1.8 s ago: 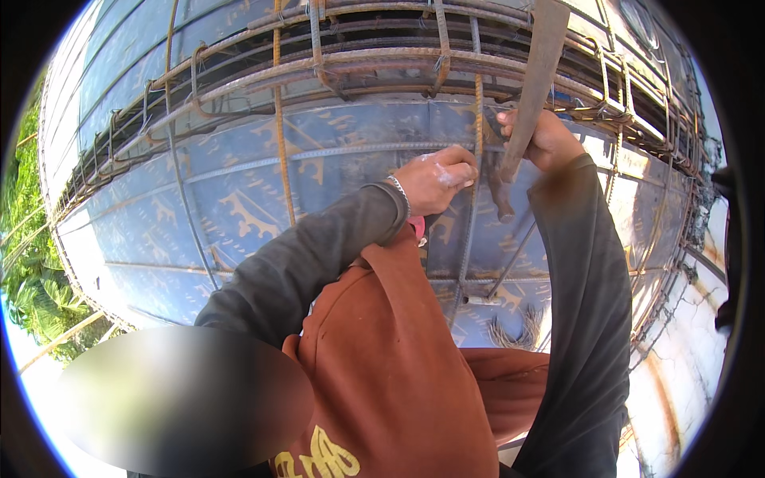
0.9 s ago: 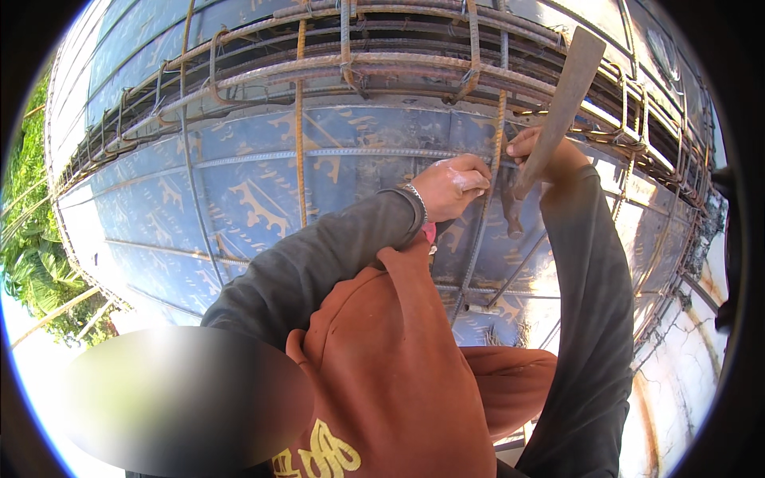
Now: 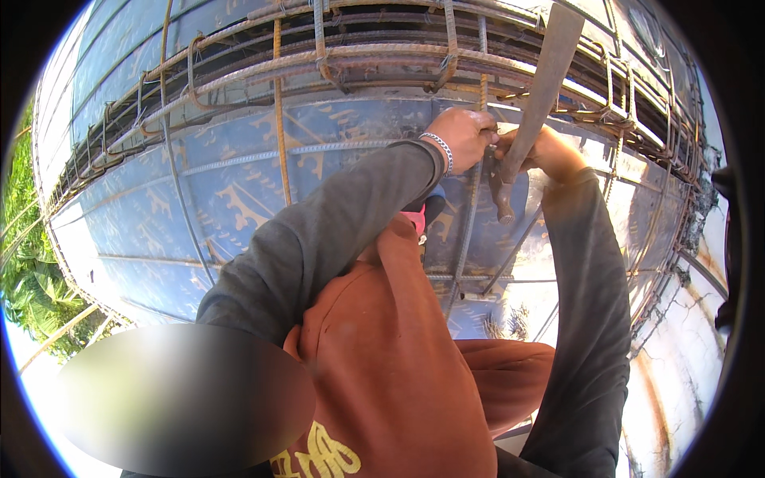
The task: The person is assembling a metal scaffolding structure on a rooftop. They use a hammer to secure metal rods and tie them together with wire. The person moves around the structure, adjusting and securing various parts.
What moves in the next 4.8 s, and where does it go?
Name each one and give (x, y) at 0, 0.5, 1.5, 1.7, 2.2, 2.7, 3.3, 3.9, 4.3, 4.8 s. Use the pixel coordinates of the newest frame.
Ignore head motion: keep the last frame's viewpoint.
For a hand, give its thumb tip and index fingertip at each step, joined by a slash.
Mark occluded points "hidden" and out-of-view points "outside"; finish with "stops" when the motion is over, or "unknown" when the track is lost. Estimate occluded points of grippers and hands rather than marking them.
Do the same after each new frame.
claw hammer with wooden handle: (535, 108) (535, 108) (528, 137) (567, 168) (647, 155) (600, 70) stops
hooked metal rebar bender with T-handle: (507, 263) (507, 263) (507, 263) (507, 263) (507, 263) (507, 263) (561, 256) (560, 257) (537, 245) (538, 238)
left hand: (495, 136)/(490, 132) (491, 140)/(491, 138) (493, 152)/(495, 147) (487, 150)/(487, 145) (483, 154)/(486, 147) (477, 147)/(479, 141) (472, 145)/(472, 141) (470, 148)/(472, 144) (475, 151)/(474, 146) (477, 157)/(474, 146)
right hand: (507, 140)/(495, 141) (514, 71)/(538, 78) (499, 103)/(506, 112) (576, 117)/(574, 130) (688, 202)/(659, 172) (598, 157)/(593, 165) (518, 270)/(526, 258) (503, 276)/(508, 250) (487, 275)/(493, 248) (481, 288)/(490, 250)

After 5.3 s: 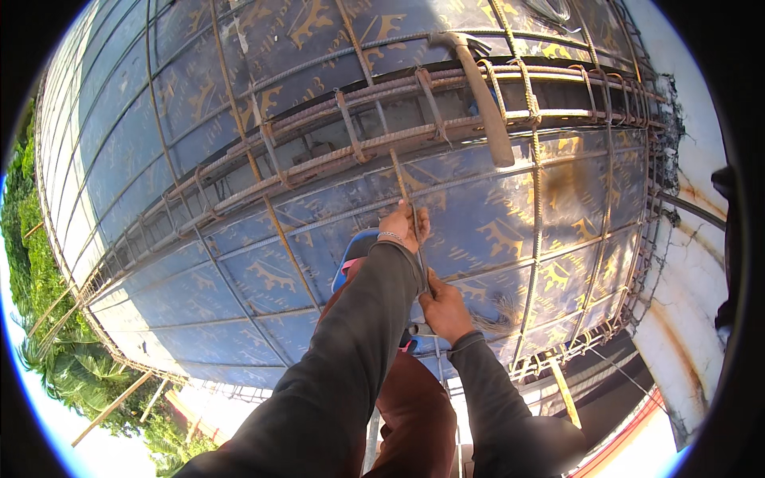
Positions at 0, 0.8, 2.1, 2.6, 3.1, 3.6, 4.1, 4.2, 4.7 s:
hooked metal rebar bender with T-handle: (423, 265) (431, 262) (431, 257) (438, 231) (446, 247) (438, 242) (435, 239) (435, 231) (419, 248)
left hand: (398, 199)/(419, 208) (415, 200)/(428, 209) (417, 206)/(432, 210) (416, 205)/(430, 202) (419, 206)/(432, 209) (452, 357)/(452, 349) (432, 284)/(434, 287) (437, 280)/(440, 285) (436, 284)/(445, 295)
right hand: (425, 295)/(428, 270) (447, 338)/(459, 299) (455, 296)/(460, 300) (470, 302)/(486, 222) (477, 272)/(470, 252) (479, 263)/(470, 243) (468, 268)/(478, 253) (463, 257)/(480, 255) (449, 258)/(444, 293)

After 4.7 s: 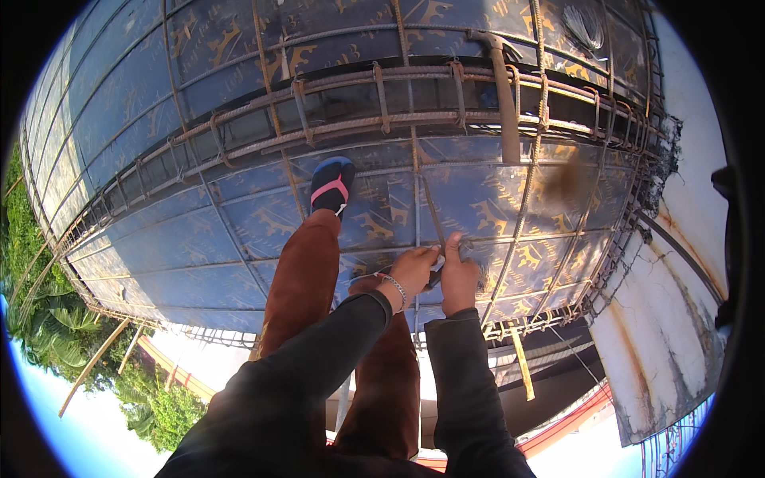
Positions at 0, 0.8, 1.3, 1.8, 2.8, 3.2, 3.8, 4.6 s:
hooked metal rebar bender with T-handle: (435, 221) (438, 218) (435, 220) (437, 215) (433, 252) (442, 255) (441, 259) (474, 370)
left hand: (436, 248)/(441, 259) (440, 241)/(432, 268) (400, 223)/(410, 239) (409, 218)/(416, 234) (388, 211)/(382, 212) (409, 168)/(394, 159) (402, 144)/(394, 145) (210, 397)/(208, 392)
right hand: (454, 231)/(442, 257) (456, 253)/(476, 214) (451, 255)/(453, 251) (446, 238)/(451, 242) (437, 284)/(433, 283) (434, 288)/(426, 283) (428, 294)/(422, 287) (477, 381)/(480, 378)

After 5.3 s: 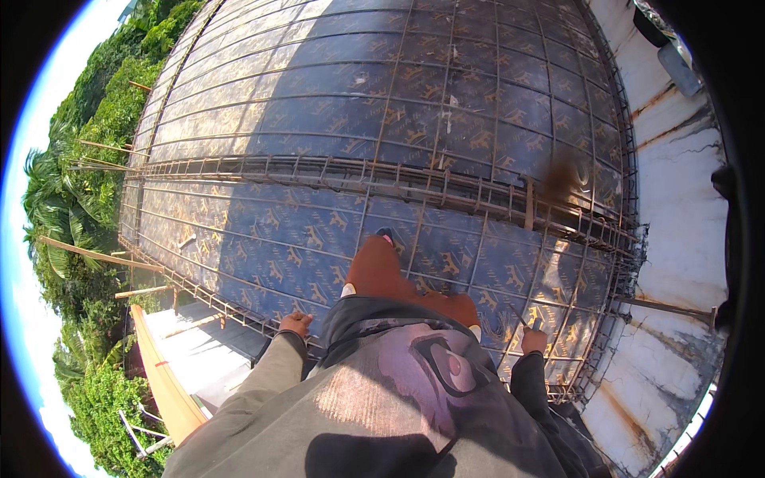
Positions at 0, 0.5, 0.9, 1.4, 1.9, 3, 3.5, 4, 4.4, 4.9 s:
hooked metal rebar bender with T-handle: (522, 323) (513, 326) (525, 320) hidden hidden hidden hidden hidden hidden (294, 340)
left hand: (311, 315)/(308, 318) (316, 341)/(315, 343) (309, 314)/(309, 319) (338, 329)/(333, 333) (344, 309)/(337, 310) (335, 311)/(330, 312) (333, 250)/(328, 250) (351, 139)/(346, 144) (395, 139)/(391, 140) (396, 142)/(389, 142)
right hand: (523, 326)/(529, 335) (517, 337)/(515, 335) (527, 319)/(530, 322) (525, 325)/(522, 319) (522, 339)/(526, 328) (512, 373)/(512, 371) (480, 380)/(487, 379) (351, 371)/(352, 378) (307, 351)/(302, 354) (290, 343)/(283, 351)

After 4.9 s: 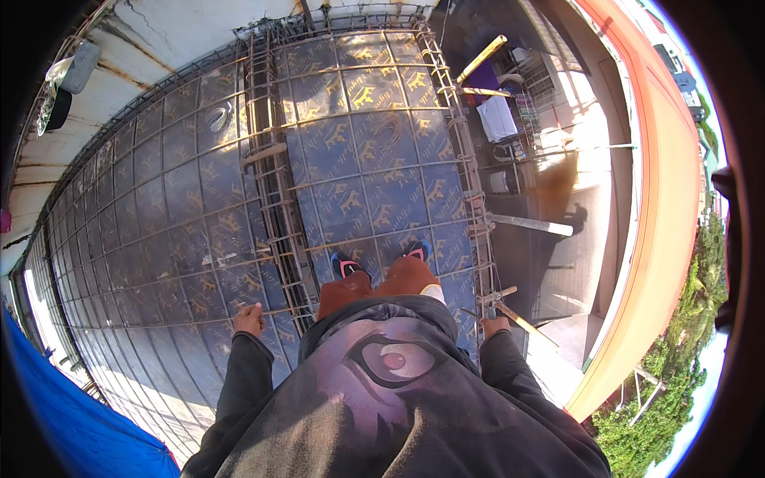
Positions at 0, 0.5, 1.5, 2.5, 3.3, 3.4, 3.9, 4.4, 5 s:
hooked metal rebar bender with T-handle: (477, 317) (493, 290) (481, 322) (451, 263) hidden hidden hidden hidden hidden
long steel rebar rod: (382, 235) (382, 235) (382, 235) (382, 235) (401, 235) stops
left hand: (257, 305)/(260, 310) (289, 320)/(289, 324) (301, 321)/(298, 325) (334, 249)/(331, 240) (342, 247)/(331, 251) (341, 246)/(331, 251) (340, 248)/(335, 246) stops
right hand: (481, 320)/(491, 322) (489, 300)/(498, 302) (482, 342)/(484, 340) (434, 299)/(439, 295) (447, 228)/(446, 232) (447, 227)/(445, 230) (447, 225)/(444, 227) stops

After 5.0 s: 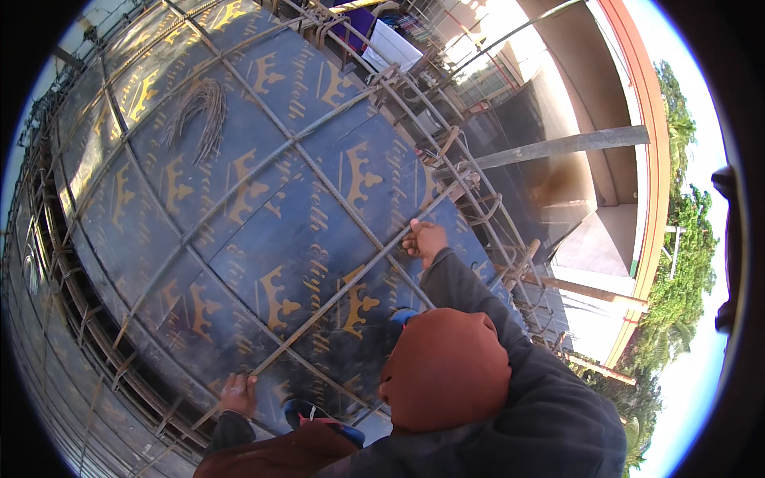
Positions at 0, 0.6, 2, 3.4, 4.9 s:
long steel rebar rod: (335, 299) (332, 299) (359, 299) (424, 242) (405, 246)
left hand: (252, 379)/(248, 379) (253, 377)/(249, 379) (230, 378)/(218, 372) (280, 326)/(271, 317) (283, 334)/(277, 328)
right hand: (412, 220)/(409, 227) (413, 218)/(410, 226) (409, 217)/(401, 229) (448, 160)/(451, 169) (448, 171)/(441, 169)

